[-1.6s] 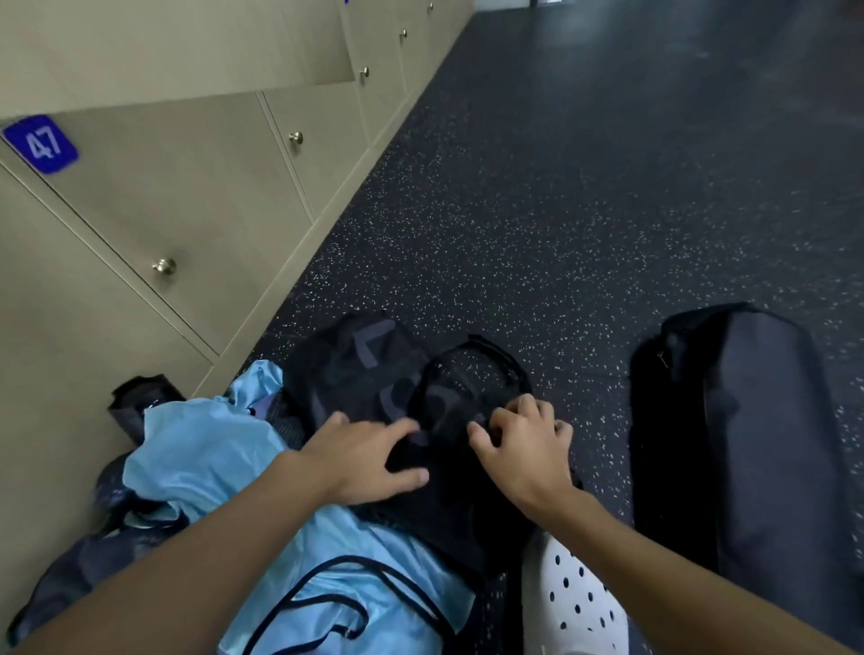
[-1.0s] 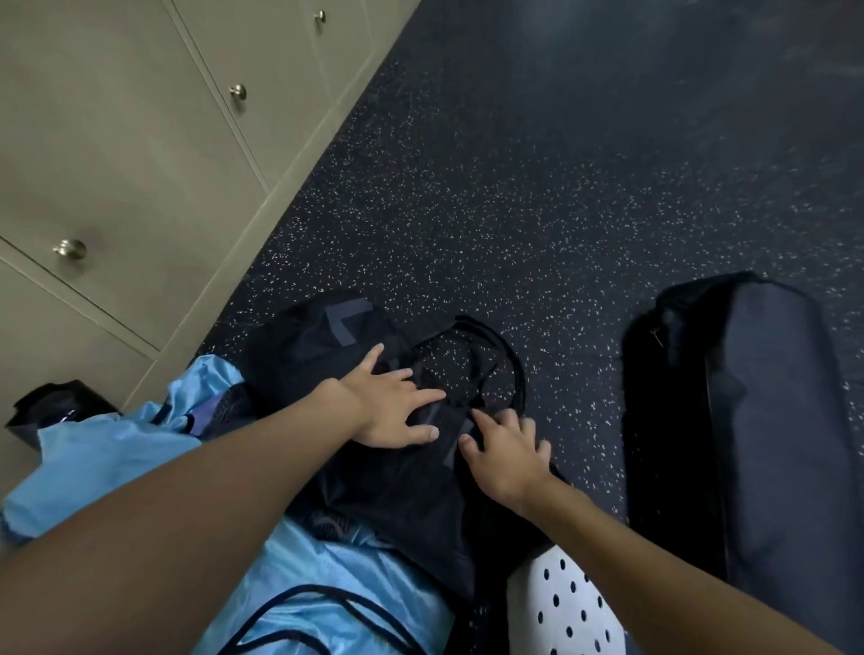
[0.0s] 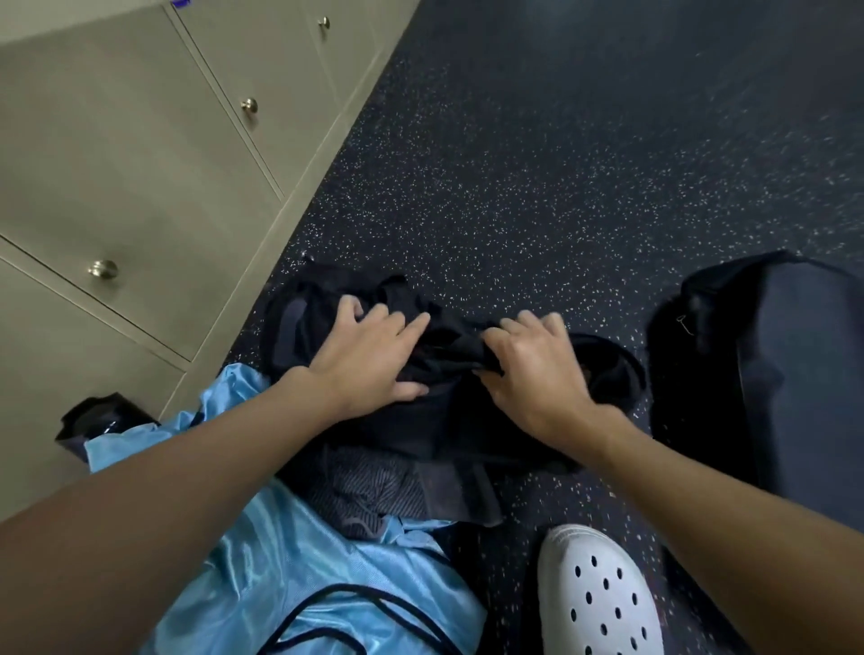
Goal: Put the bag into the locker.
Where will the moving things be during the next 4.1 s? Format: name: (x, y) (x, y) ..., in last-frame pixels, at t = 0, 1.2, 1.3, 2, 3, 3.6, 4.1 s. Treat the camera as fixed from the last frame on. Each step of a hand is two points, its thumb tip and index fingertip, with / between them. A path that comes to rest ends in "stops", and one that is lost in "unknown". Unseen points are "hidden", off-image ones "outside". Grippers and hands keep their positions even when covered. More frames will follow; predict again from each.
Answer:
black bag with grey lettering: (439, 378) (461, 424) (461, 424) (450, 435) (288, 367) hidden hidden
left hand: (432, 388)/(430, 307) (441, 429)/(410, 368) (440, 427)/(402, 392) (427, 424)/(429, 376) (175, 327)/(137, 210) unknown
right hand: (477, 368)/(490, 362) (480, 436)/(496, 371) (480, 439)/(501, 357) (455, 457)/(468, 393) (362, 306)/(313, 206) unknown

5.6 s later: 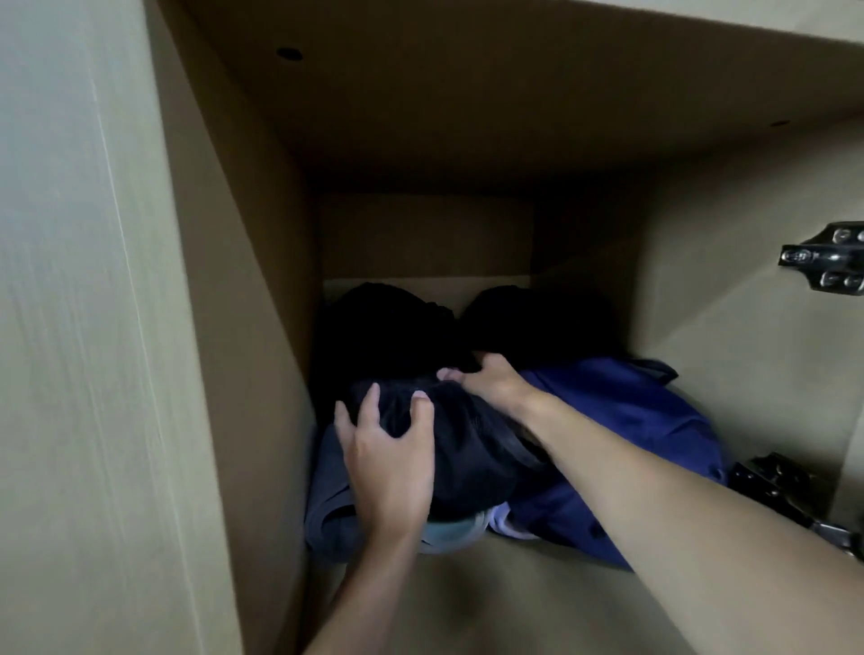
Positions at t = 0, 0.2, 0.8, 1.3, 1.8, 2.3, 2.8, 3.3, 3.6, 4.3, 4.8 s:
black bag with grey lettering: (452, 439) (454, 430) (423, 435) (423, 435) (423, 435) (423, 435) (423, 435) (423, 435) (423, 435) hidden hidden
navy blue bag: (621, 446) (621, 446) (606, 460) (595, 461) (578, 405) (566, 419) (558, 410) (583, 393) stops
left hand: (418, 388)/(377, 371) (432, 407)/(384, 381) (626, 469)/(545, 420) (620, 485)/(548, 431) (643, 457)/(553, 400) (576, 437)/(524, 395) (563, 466)/(520, 415) (610, 514)/(552, 450) outside/(704, 633) unknown
right hand: (436, 372)/(449, 371) (507, 367)/(515, 347) (579, 412)/(607, 393) (568, 420)/(600, 375) (589, 315)/(579, 288) (581, 377)/(587, 344) (561, 423)/(574, 370) (607, 476)/(634, 407) outside/(790, 559) unknown

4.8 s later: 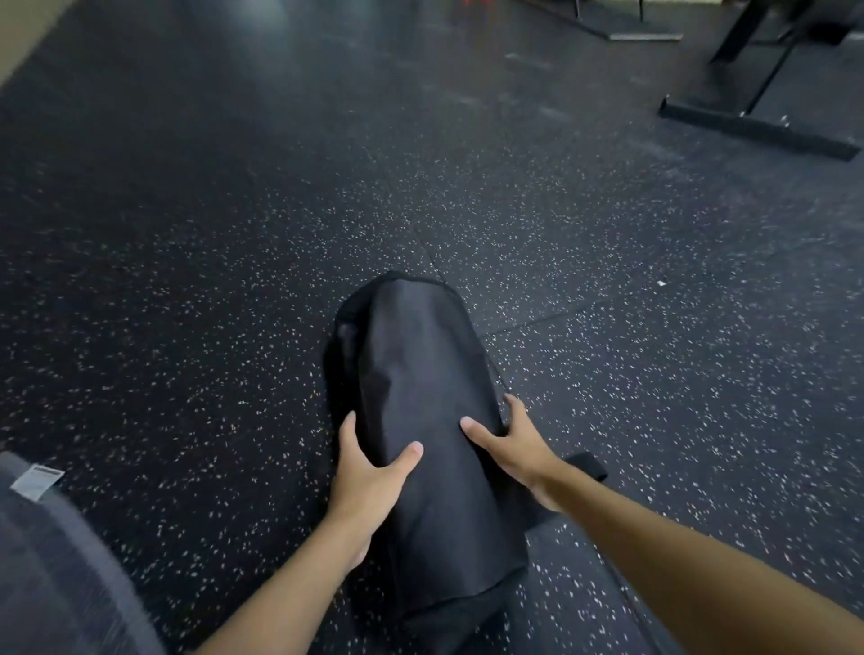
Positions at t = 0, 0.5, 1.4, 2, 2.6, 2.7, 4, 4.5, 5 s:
plain black duffel bag: (429, 452) (232, 494) (171, 520) (164, 539) hidden hidden hidden hidden hidden
left hand: (420, 441)/(357, 406) (183, 435)/(153, 444) (154, 527)/(47, 457) (161, 543)/(114, 482) unknown
right hand: (459, 421)/(496, 399) (232, 461)/(248, 396) (211, 421)/(267, 393) (134, 487)/(192, 413) outside unknown

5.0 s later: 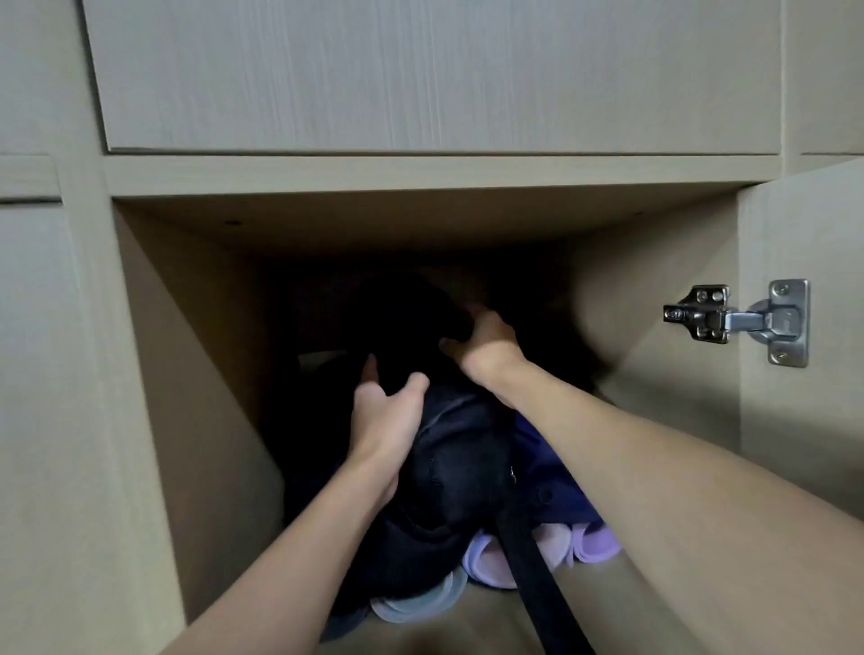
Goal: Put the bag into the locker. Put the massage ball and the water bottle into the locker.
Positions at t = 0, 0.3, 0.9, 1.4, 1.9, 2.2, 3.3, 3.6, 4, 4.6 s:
plain black duffel bag: (439, 412) (429, 434) (424, 429) (447, 422) (447, 406) (430, 389) (417, 405) (421, 412) stops
left hand: (425, 366)/(385, 349) (413, 400)/(386, 374) (418, 440)/(402, 385) (513, 542)/(514, 468) (505, 473)/(493, 418) (467, 439)/(448, 379) (446, 449)/(430, 400) (468, 472)/(461, 423) outside outside
right hand: (439, 338)/(454, 313) (447, 467)/(464, 404) (476, 463)/(493, 406) (525, 609)/(552, 564) (577, 433)/(586, 419) (488, 364)/(491, 356) (467, 431)/(484, 398) (501, 464)/(521, 419) outside outside

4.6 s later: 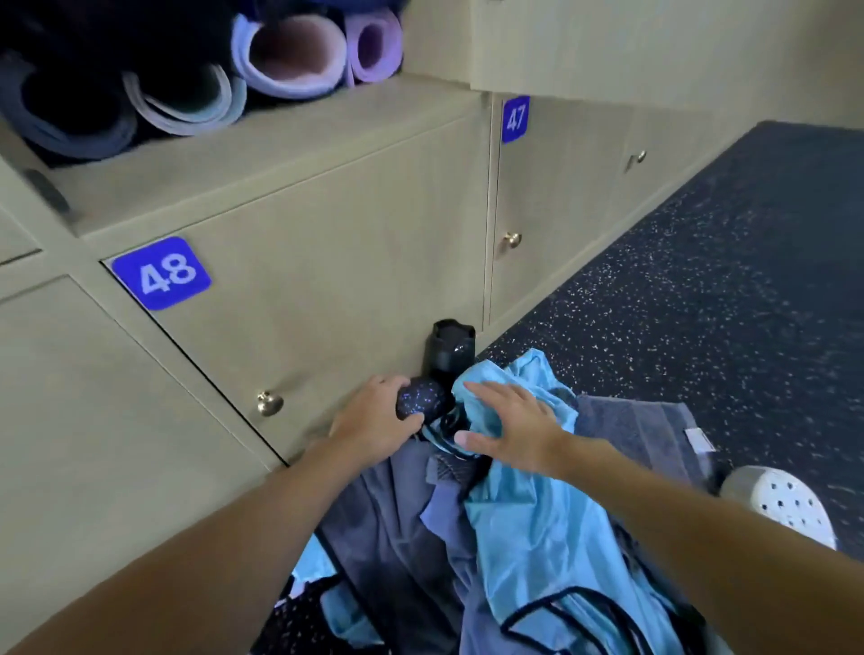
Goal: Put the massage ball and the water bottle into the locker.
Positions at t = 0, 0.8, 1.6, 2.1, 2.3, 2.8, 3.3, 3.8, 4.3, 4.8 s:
blue-speckled black peanut massage ball: (420, 401) (402, 324) outside outside outside outside outside stops
left hand: (430, 416)/(414, 395) (421, 346)/(388, 292) (359, 85)/(325, 81) (369, 115)/(345, 105) (368, 128)/(341, 102) (369, 126)/(345, 101) (365, 123)/(342, 105) (374, 117)/(358, 111) (399, 245)/(387, 193) (410, 243)/(395, 186)
right hand: (455, 433)/(464, 379) (436, 394)/(455, 341) outside outside outside outside outside outside (439, 319)/(458, 305) (439, 334)/(457, 301)

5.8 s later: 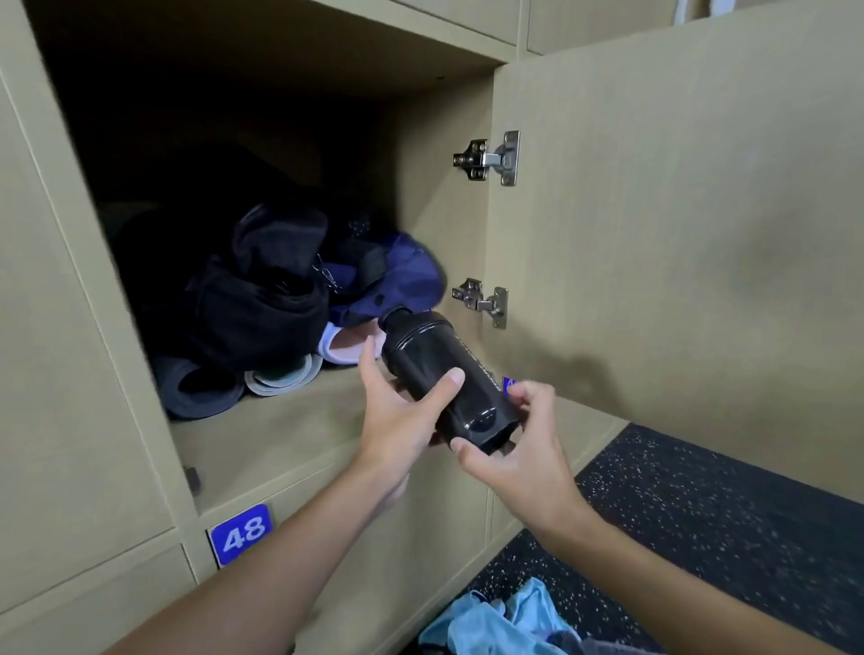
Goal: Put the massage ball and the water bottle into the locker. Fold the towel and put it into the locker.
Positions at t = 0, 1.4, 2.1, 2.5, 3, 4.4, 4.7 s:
black water bottle: (445, 378) (427, 312) stops
grey towel with black trim: outside outside outside outside outside (377, 641) outside
left hand: (455, 376)/(384, 331) (448, 340)/(399, 287) (440, 363)/(398, 303) (445, 415)/(428, 380) (448, 652)/(444, 643) (321, 570)/(322, 571) (307, 543)/(310, 548)
right hand: (455, 449)/(501, 398) (432, 404)/(450, 365) (432, 410)/(452, 368) (443, 429)/(455, 389) (504, 652)/(504, 628) (447, 565)/(460, 580) (475, 626)/(479, 581)

